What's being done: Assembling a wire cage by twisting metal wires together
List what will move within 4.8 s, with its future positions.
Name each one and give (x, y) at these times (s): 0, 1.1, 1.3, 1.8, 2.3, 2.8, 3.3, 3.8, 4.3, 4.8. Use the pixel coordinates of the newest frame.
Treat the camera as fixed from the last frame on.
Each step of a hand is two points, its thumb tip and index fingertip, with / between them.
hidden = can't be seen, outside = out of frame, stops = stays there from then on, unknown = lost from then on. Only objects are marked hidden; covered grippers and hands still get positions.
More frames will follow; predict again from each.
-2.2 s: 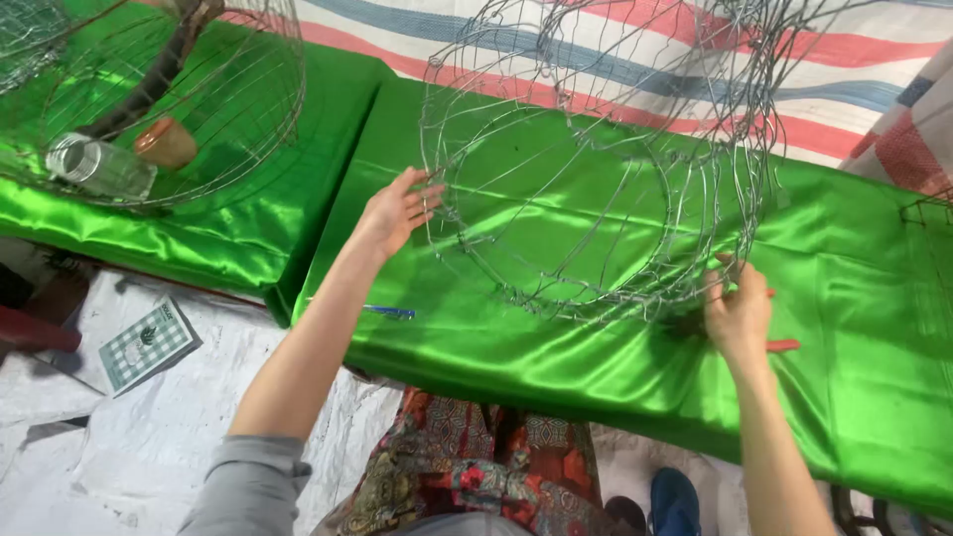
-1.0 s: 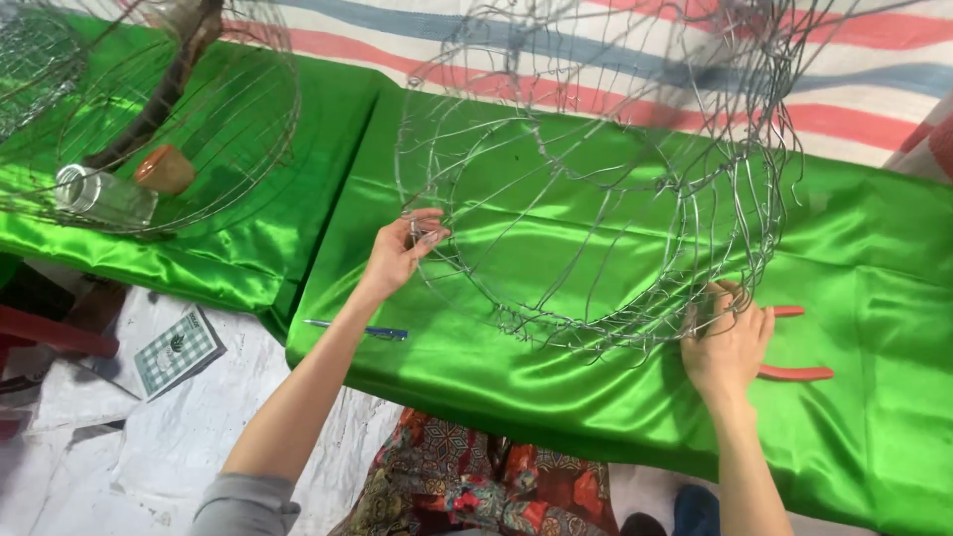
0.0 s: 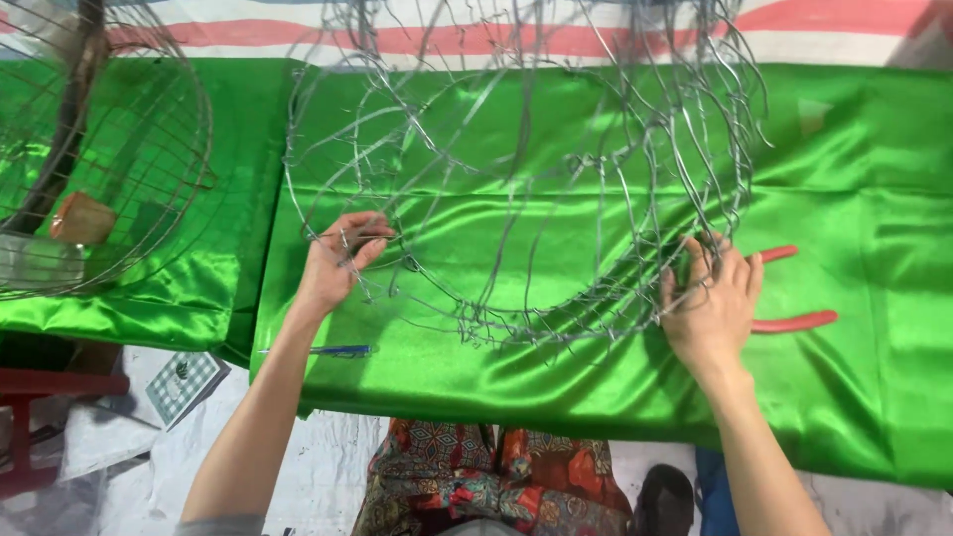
unfinished silver wire cage: (529, 156) (530, 117) (532, 119) (539, 116) (558, 110) (558, 107) (500, 110) (479, 133) (496, 141) (493, 141)
left hand: (388, 244)/(382, 216) (260, 165)/(285, 154) (274, 146)/(301, 132) (288, 147)/(310, 133) (269, 120)/(291, 113) (253, 94)/(295, 81) (142, 120)/(212, 94) (179, 141)/(241, 129) (306, 157)/(307, 120) (335, 137)/(331, 109)
right hand: (666, 271)/(688, 241) (776, 156)/(736, 145) (769, 147)/(724, 138) (754, 144)/(716, 138) (763, 140)/(733, 130) (764, 139)/(739, 121) (726, 134)/(700, 116) (672, 160)/(662, 147) (589, 81)/outside (526, 58)/outside

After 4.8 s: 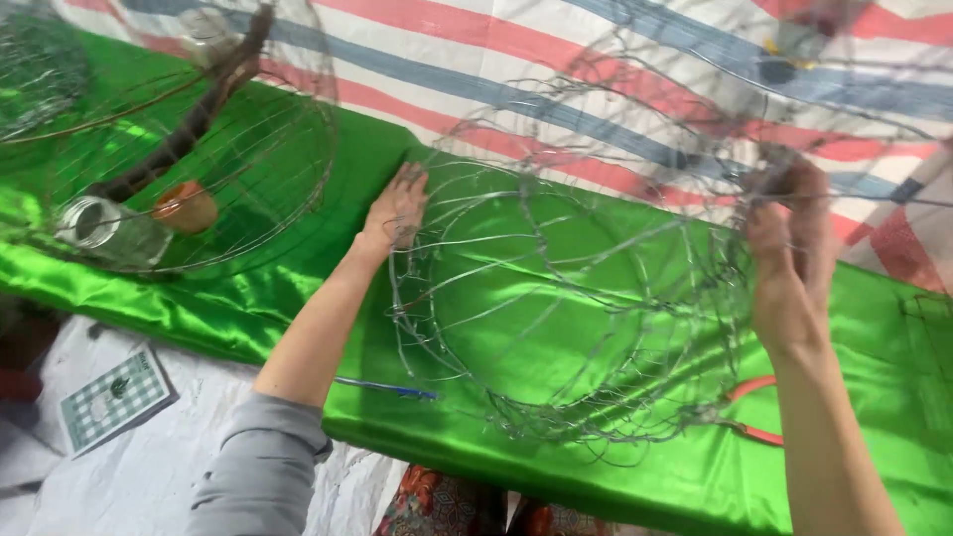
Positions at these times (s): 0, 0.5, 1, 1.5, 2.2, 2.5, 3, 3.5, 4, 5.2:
unfinished silver wire cage: (584, 238) (557, 243) (565, 240) (586, 237) (589, 258) (588, 258) (589, 260) (641, 289) (622, 282) (581, 253)
left hand: (424, 197)/(426, 174) (425, 201)/(419, 167) (421, 200)/(411, 158) (409, 207)/(402, 168) (436, 158)/(442, 114) (449, 177)/(457, 131) (448, 168)/(446, 119) (681, 323)/(667, 286) (649, 302)/(636, 295) (623, 298)/(613, 283)
right hand: (764, 207)/(776, 166) (771, 185)/(795, 174) (780, 178)/(799, 167) (788, 152)/(783, 137) (818, 275)/(809, 249) (767, 272)/(752, 240) (766, 267)/(756, 237) (771, 269)/(796, 278) (725, 277)/(703, 271) (724, 273)/(704, 274)

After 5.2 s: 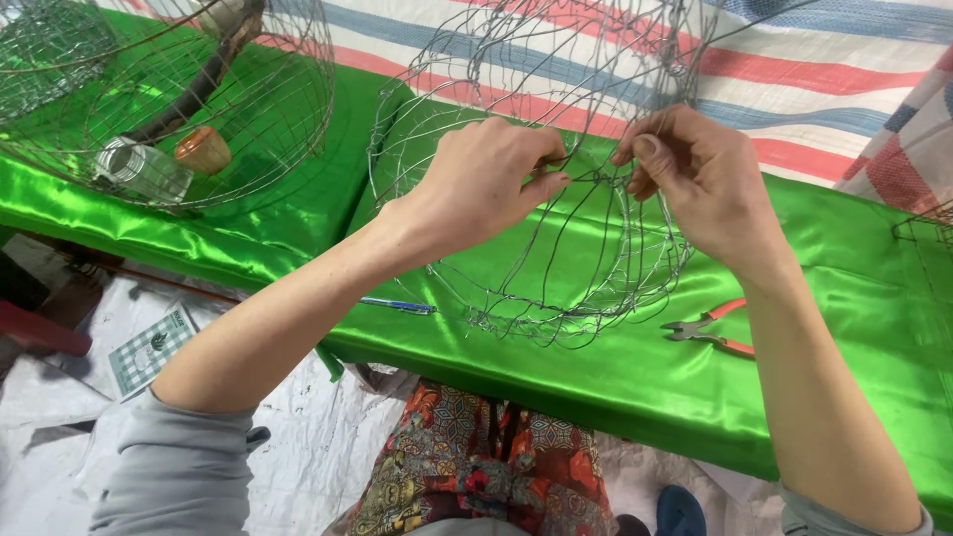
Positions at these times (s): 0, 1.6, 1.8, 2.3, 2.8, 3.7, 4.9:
unfinished silver wire cage: (539, 164) (569, 173) (569, 173) (569, 173) (551, 164) (574, 165) (594, 164)
left hand: (556, 176)/(549, 167) (373, 443)/(378, 447) (369, 412)/(394, 392) (350, 215)/(356, 203) (361, 173)/(387, 181) (364, 143)/(396, 149) (392, 133)/(421, 145)
right hand: (637, 141)/(624, 147) (726, 320)/(718, 306) (710, 303)/(705, 291) (741, 257)/(731, 239) (729, 218)/(702, 216) (704, 212)/(669, 213) (720, 224)/(688, 217)

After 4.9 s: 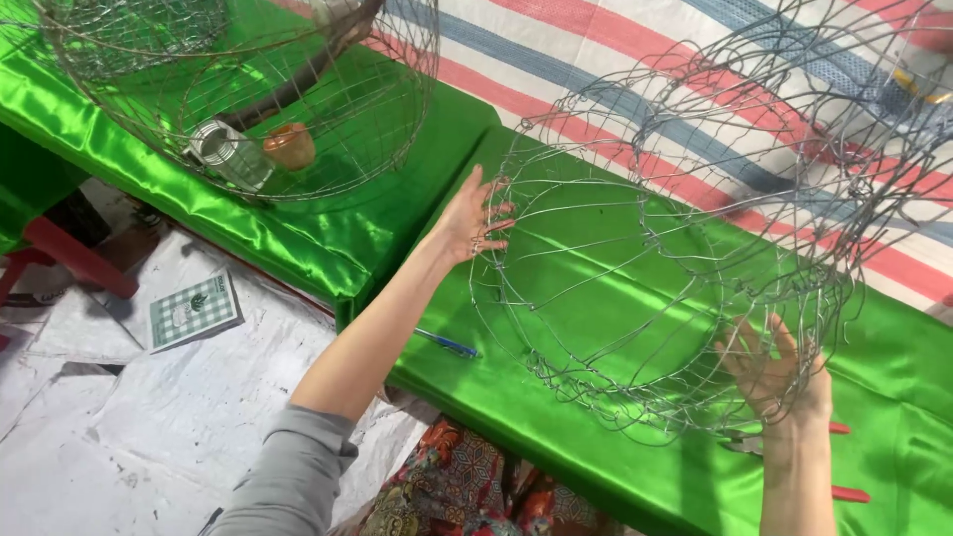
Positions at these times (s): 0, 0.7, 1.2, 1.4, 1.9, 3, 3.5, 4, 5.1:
unfinished silver wire cage: (677, 238) (670, 233) (642, 231) (637, 228) (635, 229) (621, 210) (620, 211) (629, 214) (628, 227)
left hand: (479, 168)/(502, 181) (483, 170)/(508, 189) (474, 172)/(501, 194) (472, 171)/(500, 197) (473, 174)/(500, 197) (474, 190)/(492, 201) (483, 191)/(496, 199) (490, 193)/(503, 201) (492, 198)/(505, 200)
right hand: (809, 337)/(773, 321) (783, 336)/(761, 320) (794, 329)/(750, 313) (791, 328)/(745, 313) (798, 334)/(744, 317) (778, 325)/(728, 312) (774, 323)/(726, 308) (762, 317)/(720, 305) (758, 317)/(721, 303)

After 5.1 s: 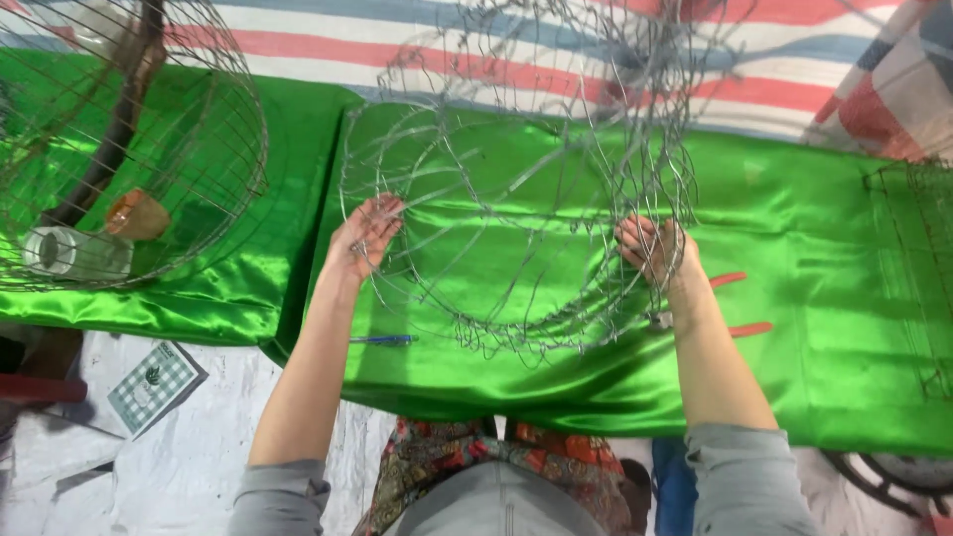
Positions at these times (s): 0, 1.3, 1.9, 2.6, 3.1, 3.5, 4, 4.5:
unfinished silver wire cage: (521, 171) (527, 180) (529, 188) (534, 185) (530, 190) stops
right hand: (666, 218)/(630, 215) (667, 251)/(665, 252) (667, 250)/(671, 250) (665, 245)/(663, 242) (658, 251)/(661, 243) (659, 277)/(658, 239) (650, 268)/(656, 241) (651, 267)/(655, 246)

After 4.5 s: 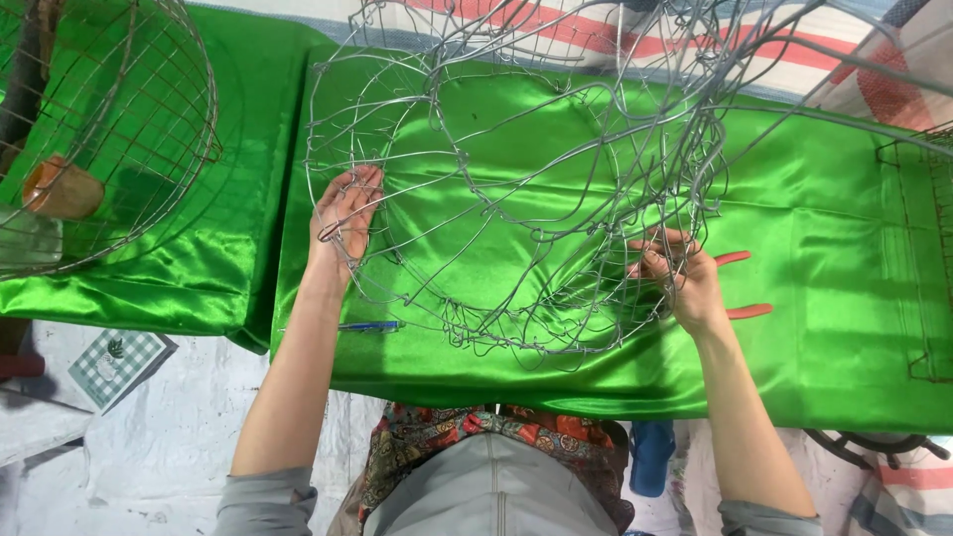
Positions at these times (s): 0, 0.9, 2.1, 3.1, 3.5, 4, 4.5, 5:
right hand: (650, 254)/(656, 230) (647, 256)/(655, 236) (633, 279)/(645, 246) (626, 279)/(642, 255) (629, 280)/(643, 250) (624, 282)/(633, 247) (626, 278)/(633, 253) (628, 288)/(634, 255)

